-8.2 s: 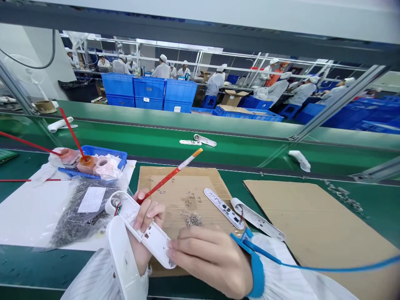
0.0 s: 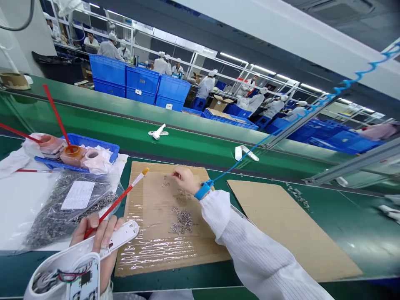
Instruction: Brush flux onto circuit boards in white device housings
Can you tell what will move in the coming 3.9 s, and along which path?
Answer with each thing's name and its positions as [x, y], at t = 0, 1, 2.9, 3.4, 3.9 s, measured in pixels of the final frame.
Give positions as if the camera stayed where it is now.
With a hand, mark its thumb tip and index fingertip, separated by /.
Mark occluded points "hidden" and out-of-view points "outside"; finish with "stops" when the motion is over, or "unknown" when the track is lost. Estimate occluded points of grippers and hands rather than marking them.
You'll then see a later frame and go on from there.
red-handled flux brush: [116, 203] [129, 193] hidden hidden [186, 197]
white device housing with circuit board: [81, 265] [90, 257] hidden hidden [146, 243]
left hand: [87, 215]/[91, 226] [108, 203]/[102, 215] unknown
right hand: [175, 176]/[172, 177] [172, 174]/[173, 176] [176, 267]/[168, 270] [179, 271]/[180, 247] [190, 245]/[185, 255]

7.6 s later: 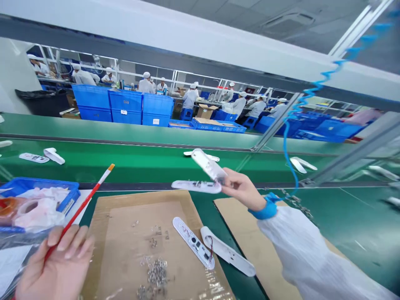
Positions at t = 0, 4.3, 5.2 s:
red-handled flux brush: [78, 212] [24, 277] [54, 265]
white device housing with circuit board: [203, 173] [270, 167] [270, 167]
white device housing with circuit board: [201, 155] outside [96, 281]
left hand: [51, 241]/[52, 247] outside/[25, 287] [69, 276]/[64, 271]
right hand: [217, 185]/[234, 191] [109, 259]/[109, 246] [102, 235]/[109, 238]

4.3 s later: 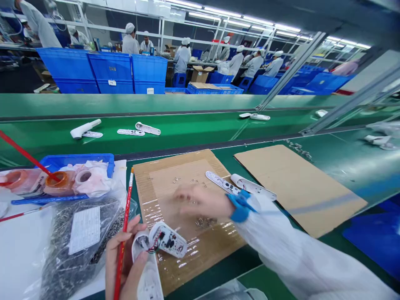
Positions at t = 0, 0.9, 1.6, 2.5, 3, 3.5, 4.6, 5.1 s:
red-handled flux brush: [125, 229] [151, 216] [196, 248] [195, 243] [212, 237] [208, 234] hidden hidden
white device housing with circuit board: [155, 254] [162, 229] [151, 221] stops
white device housing with circuit board: [140, 130] [140, 130] [140, 130] [140, 130] [140, 130] [140, 130] [140, 130] [230, 108]
small metal spring contacts: hidden [178, 192] [226, 228] [230, 243] [234, 260] [230, 257] hidden hidden
left hand: [139, 245]/[130, 235] [167, 221]/[165, 218] [212, 235]/[216, 239] [212, 254]/[222, 252] [221, 264]/[246, 274] [215, 267]/[239, 271] unknown
right hand: [179, 208]/[171, 201] [177, 190]/[183, 191] [230, 222]/[233, 232] [233, 242]/[236, 236] [240, 255]/[240, 256] [231, 253]/[230, 249] [218, 127]/[218, 126] [219, 126]/[220, 125]

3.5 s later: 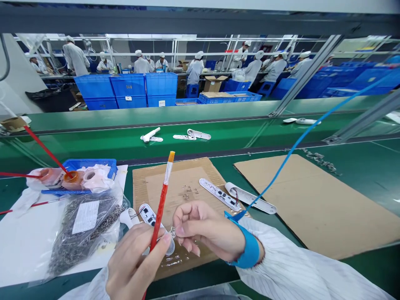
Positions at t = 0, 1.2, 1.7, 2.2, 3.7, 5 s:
red-handled flux brush: [159, 215] hidden hidden hidden [138, 193] [156, 190]
white device housing with circuit board: [193, 135] [193, 135] [220, 108] [219, 135] [145, 234] [158, 250]
right hand: [174, 230]/[178, 230] [217, 136]/[218, 135] [220, 135]/[221, 134] [233, 145]/[230, 148] [236, 222]/[231, 219] [219, 257]/[217, 263]

